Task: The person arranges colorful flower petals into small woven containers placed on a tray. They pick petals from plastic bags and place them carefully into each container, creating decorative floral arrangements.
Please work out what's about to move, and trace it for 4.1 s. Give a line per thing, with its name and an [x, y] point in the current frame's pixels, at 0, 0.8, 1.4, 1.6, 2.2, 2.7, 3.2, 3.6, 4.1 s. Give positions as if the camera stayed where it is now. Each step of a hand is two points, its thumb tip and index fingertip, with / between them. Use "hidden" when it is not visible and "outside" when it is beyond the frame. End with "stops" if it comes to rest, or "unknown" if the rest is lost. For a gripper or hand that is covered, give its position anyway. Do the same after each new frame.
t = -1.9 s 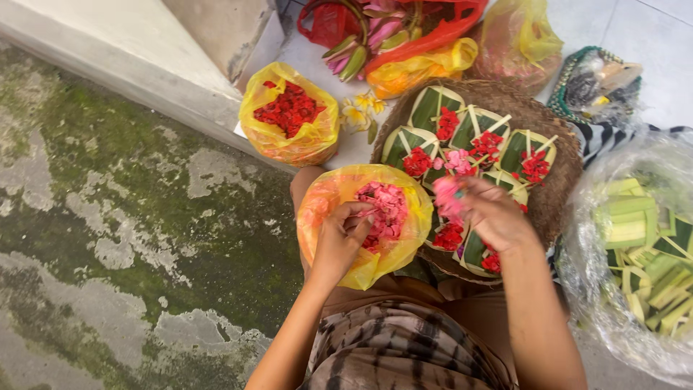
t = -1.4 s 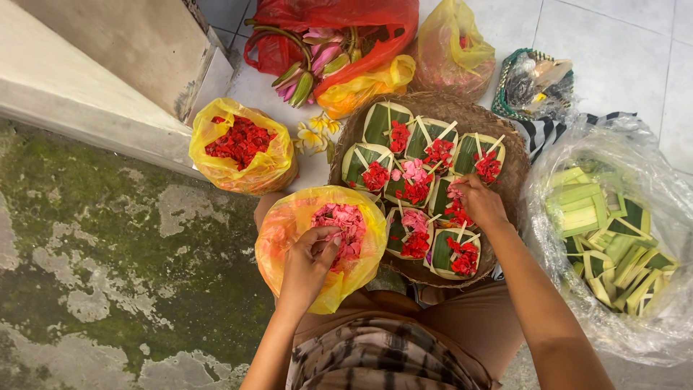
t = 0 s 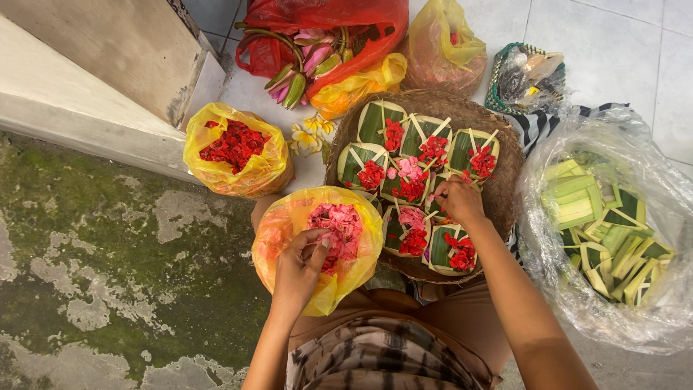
bunch of pink petals: hidden hidden hidden hidden [333, 230] [389, 210] [455, 235] stops
left hand: [326, 242]/[326, 233] [330, 239]/[332, 232] [314, 231]/[317, 226] [307, 235]/[311, 228] [339, 247]/[327, 218] [330, 243]/[320, 225] [337, 243]/[327, 225] [336, 243]/[325, 224] [340, 247]/[332, 229]
right hand: [437, 201]/[439, 196] [471, 193]/[469, 182] [381, 202]/[377, 193] [345, 253]/[324, 224] [351, 238]/[336, 221] [397, 216]/[386, 196] [462, 246]/[459, 224] [466, 238]/[464, 231] [470, 224]/[465, 216]

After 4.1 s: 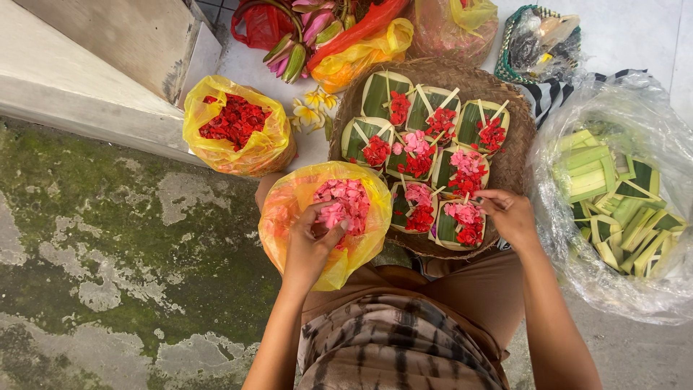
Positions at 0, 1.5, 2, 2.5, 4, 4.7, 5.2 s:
yellow plastic bag of pink petals: [325, 222] [318, 236] [320, 233] [320, 234] [321, 235] [319, 235] [328, 226]
bunch of pink petals: [332, 214] [361, 179] [369, 181] [368, 182] [360, 181] [363, 181] [379, 182]
left hand: [346, 224]/[338, 206] [322, 233]/[326, 217] [326, 230]/[328, 215] [327, 230]/[328, 217] [327, 233]/[329, 218] [327, 232]/[327, 216] [341, 244]/[327, 192]
right hand: [480, 200]/[475, 191] [368, 188]/[366, 169] [378, 186]/[380, 180] [376, 187]/[377, 181] [362, 183]/[362, 177] [366, 175]/[362, 168] [367, 228]/[344, 225]

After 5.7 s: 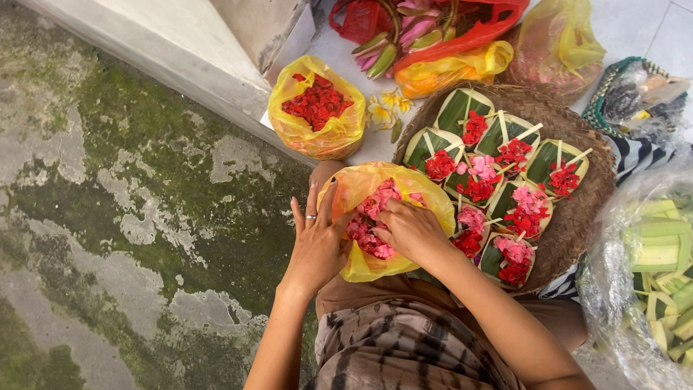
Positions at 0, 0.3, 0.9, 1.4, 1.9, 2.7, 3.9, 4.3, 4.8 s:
bunch of pink petals: hidden hidden hidden hidden hidden hidden [402, 211] [423, 213] [451, 143]
left hand: [346, 241]/[354, 214] [340, 241]/[348, 210] [376, 233]/[374, 223] [362, 233]/[359, 226] [362, 230]/[357, 222] [354, 219]/[354, 199] [388, 220]/[381, 209] [383, 220]/[379, 201] [373, 220]/[371, 200]
right hand: [381, 230]/[384, 219] [394, 221]/[390, 213] [404, 219]/[407, 214] [376, 228]/[374, 214] [402, 198]/[394, 190] [381, 209]/[377, 186] [409, 216]/[406, 209] [434, 210]/[425, 198] [455, 139]/[455, 130]

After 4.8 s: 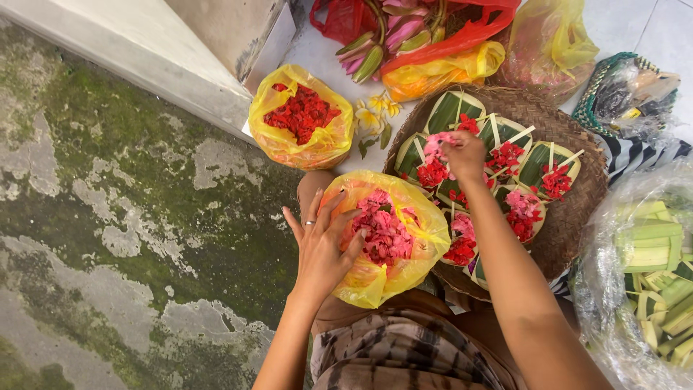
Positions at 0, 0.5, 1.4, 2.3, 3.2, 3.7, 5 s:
bunch of pink petals: hidden hidden hidden hidden [393, 224] [408, 217] [451, 191]
left hand: [361, 237]/[358, 215] [360, 236]/[356, 218] [356, 237]/[356, 218] [359, 235]/[359, 216] [397, 249]/[376, 205] [384, 244]/[384, 229] [375, 241]/[370, 232]
right hand: [442, 143]/[442, 133] [440, 156]/[445, 148] [445, 164]/[446, 158] [401, 236]/[383, 222] [399, 224]/[390, 209] [416, 219]/[410, 208] [455, 202]/[445, 191]

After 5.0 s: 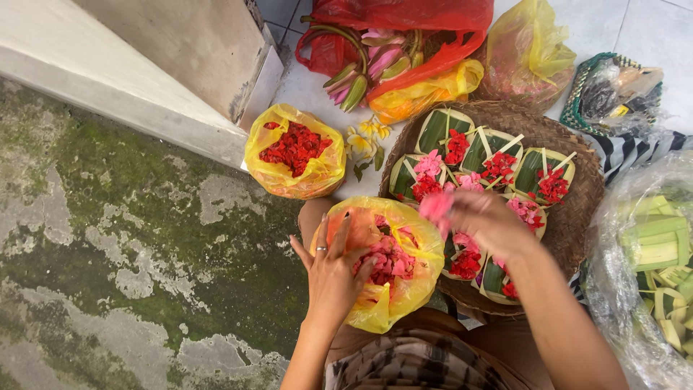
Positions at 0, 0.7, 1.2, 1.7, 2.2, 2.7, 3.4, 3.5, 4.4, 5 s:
yellow plastic bag of pink petals: [378, 261] [373, 270] [373, 272] [375, 266] [378, 256] [375, 258] [371, 272] [370, 273] [368, 266] [376, 253]
bunch of pink petals: [437, 207] [446, 130] [443, 133] [449, 128] stops
bunch of pink petals: hidden hidden hidden hidden hidden [404, 249] [488, 147] [485, 147] [495, 146] [497, 145]
left hand: [372, 262]/[366, 254] [375, 265]/[367, 248] [373, 266]/[367, 246] [371, 266]/[363, 260] [359, 274]/[346, 236] [384, 280]/[371, 236] [368, 274]/[356, 238] [368, 274]/[357, 237] [369, 270]/[358, 238] [369, 279]/[354, 239]
right hand: [445, 216]/[435, 206] [450, 133]/[458, 125] [465, 131]/[461, 125] [431, 171]/[421, 165] [383, 252]/[374, 241] [418, 257]/[410, 248] [488, 158]/[494, 148] [493, 160]/[491, 146] [525, 136]/[522, 131] [405, 264]/[387, 246]

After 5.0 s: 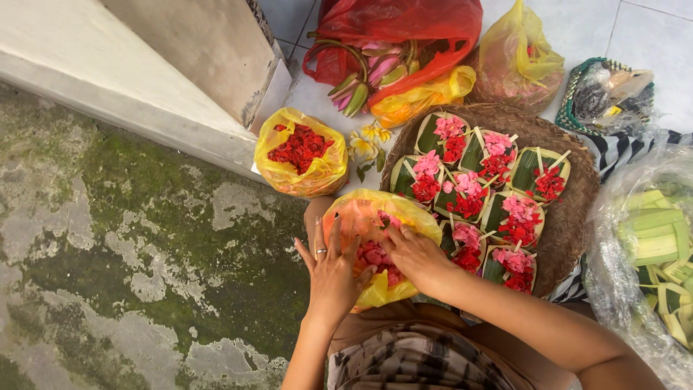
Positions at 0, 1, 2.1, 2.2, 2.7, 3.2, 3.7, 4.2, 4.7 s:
yellow plastic bag of pink petals: [379, 247] [376, 249] [376, 248] [376, 249] [378, 248] [367, 264] [357, 263] stops
bunch of pink petals: hidden [393, 230] [409, 239] [405, 242] [403, 239] [539, 174] [526, 173] [518, 176] [505, 180]
left hand: [372, 273]/[358, 234] [391, 274]/[376, 238] [387, 267]/[378, 233] [393, 263]/[384, 234] [375, 251]/[369, 250] [361, 251]/[353, 235] [361, 246]/[352, 232] [356, 247]/[350, 235] [362, 249]/[356, 237]
right hand: [408, 260]/[390, 243] [408, 237]/[402, 229] [410, 248]/[401, 238] [408, 248]/[400, 240] [417, 243]/[408, 233] [543, 175]/[545, 169] [528, 180]/[540, 171] [547, 179]/[543, 169] [503, 186]/[509, 172]

